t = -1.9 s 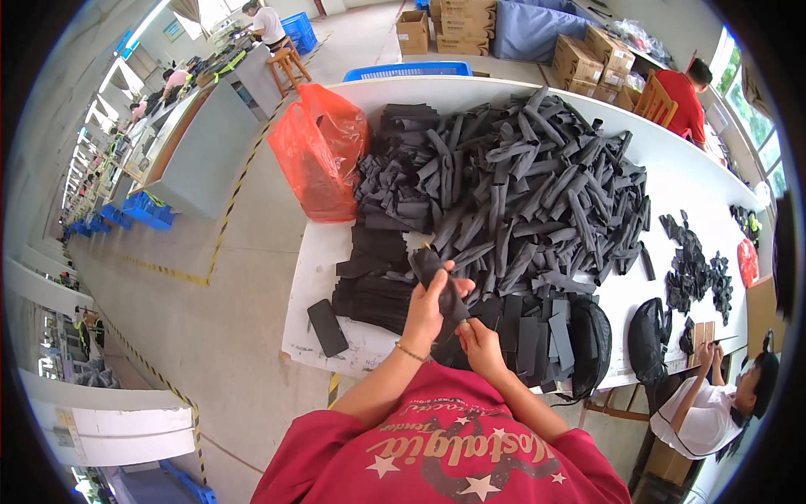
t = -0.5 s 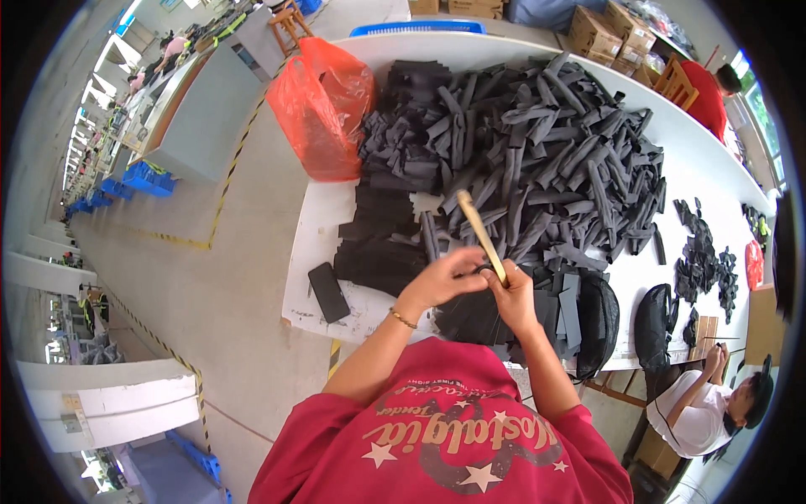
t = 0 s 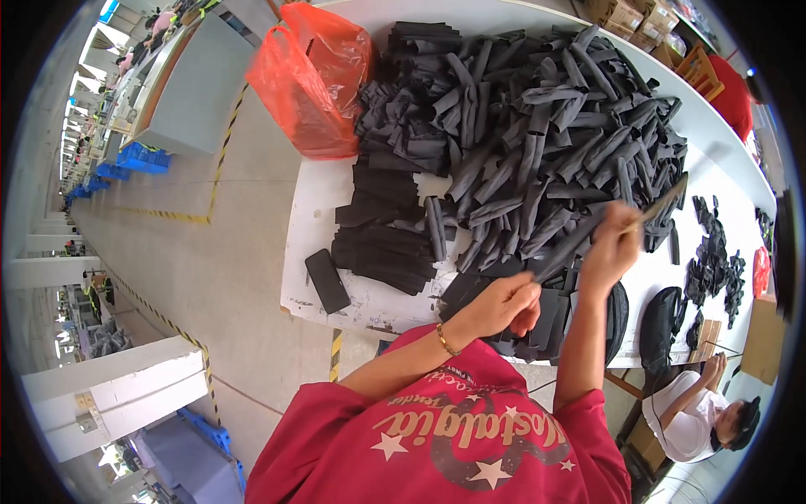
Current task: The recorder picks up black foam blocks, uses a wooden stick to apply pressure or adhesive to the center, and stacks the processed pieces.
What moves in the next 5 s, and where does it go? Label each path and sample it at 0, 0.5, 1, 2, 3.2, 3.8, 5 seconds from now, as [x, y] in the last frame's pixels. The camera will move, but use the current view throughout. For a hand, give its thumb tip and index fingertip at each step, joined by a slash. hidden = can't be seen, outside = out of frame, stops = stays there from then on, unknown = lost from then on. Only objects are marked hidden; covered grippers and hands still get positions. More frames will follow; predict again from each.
wooden stick: [655, 208] [407, 207] [505, 202] [563, 227] [451, 228] [450, 278] [531, 210]
black fabric sleeve: hidden hidden hidden hidden [462, 239] [428, 239] [501, 271]
pile of dark gray fabric tubes: [560, 145] [560, 145] [600, 141] [591, 137] [598, 150] stops
left hand: [531, 292]/[523, 311] [377, 220]/[376, 216] [452, 211]/[444, 187] [397, 215]/[398, 206] [458, 235]/[456, 217] [426, 216]/[432, 216] [500, 277]/[495, 288]
right hand: [630, 203]/[621, 209] [453, 227]/[449, 206] [543, 220]/[538, 212] [590, 247]/[596, 247] [482, 262]/[477, 248] [467, 303]/[464, 308] [508, 265]/[508, 268]

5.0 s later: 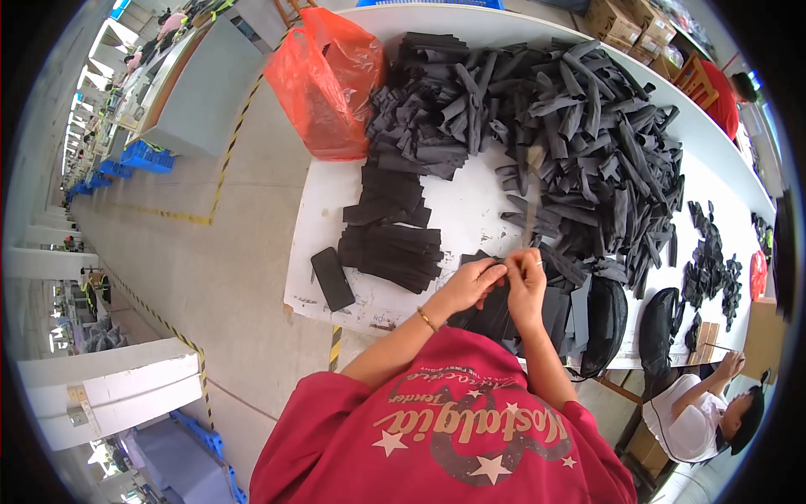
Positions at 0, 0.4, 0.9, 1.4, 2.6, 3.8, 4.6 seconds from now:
wooden stick: [531, 208] [631, 161] [560, 192] [565, 196] [433, 234] [453, 282] [473, 216]
black fabric sleeve: [504, 266] [571, 210] hidden hidden hidden hidden hidden
black fabric sleeve: hidden hidden hidden [412, 214] [434, 240] [426, 236] [459, 260]
left hand: [503, 271]/[498, 283] [480, 280]/[482, 291] [510, 231]/[512, 249] [409, 206]/[413, 199] [432, 231]/[438, 224] [413, 199]/[422, 207] [430, 217]/[439, 225]
right hand: [511, 260]/[511, 263] [602, 197]/[595, 198] [533, 234]/[531, 239] [572, 236]/[577, 233] [464, 273]/[462, 263] [478, 319]/[480, 320] [475, 260]/[478, 259]

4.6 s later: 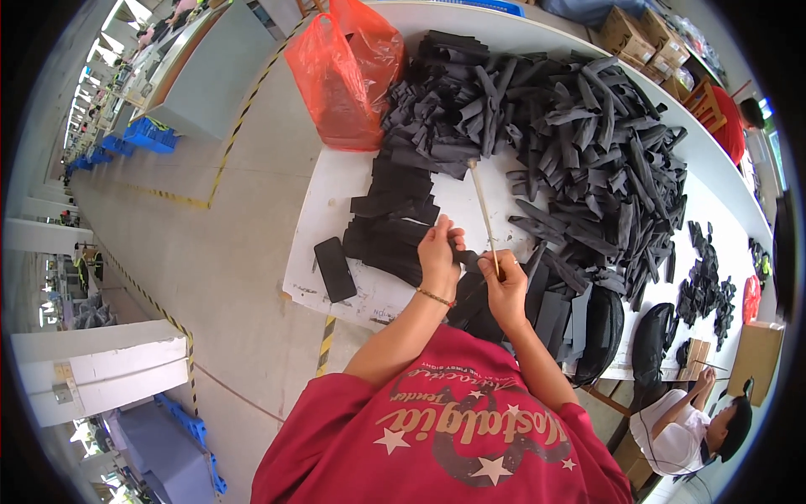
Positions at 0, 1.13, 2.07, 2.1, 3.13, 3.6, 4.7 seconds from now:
wooden stick: [485, 217] [506, 237] [461, 239] [456, 241] [483, 319] [486, 217] [476, 249]
black fabric sleeve: hidden [434, 239] [464, 243] [461, 246] [439, 262] [478, 268] hidden
left hand: [441, 215]/[449, 223] [434, 239]/[433, 236] [456, 219]/[427, 185] [448, 222]/[429, 196] [404, 216]/[416, 228] [468, 238]/[473, 235] [422, 233]/[423, 229]
right hand: [484, 260]/[487, 260] [547, 264]/[546, 257] [487, 277]/[485, 265] [482, 280]/[480, 269] [516, 361]/[521, 360] [493, 267]/[492, 266] [529, 277]/[528, 270]

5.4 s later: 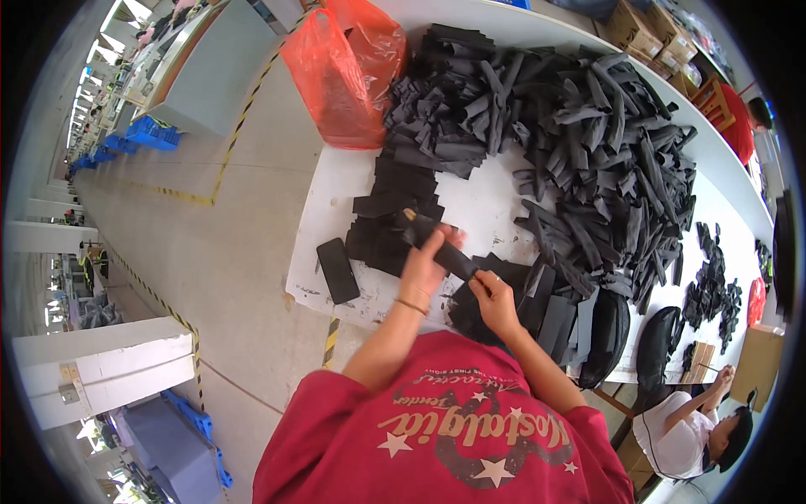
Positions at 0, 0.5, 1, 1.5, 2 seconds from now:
wooden stick: [441, 248] [472, 290] [481, 298] [489, 318] [523, 206]
black fabric sleeve: [443, 252] [448, 255] [451, 252] [442, 263] [484, 264]
left hand: [436, 232]/[441, 223] [445, 226]/[451, 229] [398, 214]/[420, 213] [411, 215]/[422, 216] [446, 229]/[455, 227]
right hand: [474, 284]/[476, 280] [487, 318]/[489, 313] [500, 335]/[501, 331] [512, 359]/[517, 356] [498, 265]/[501, 272]

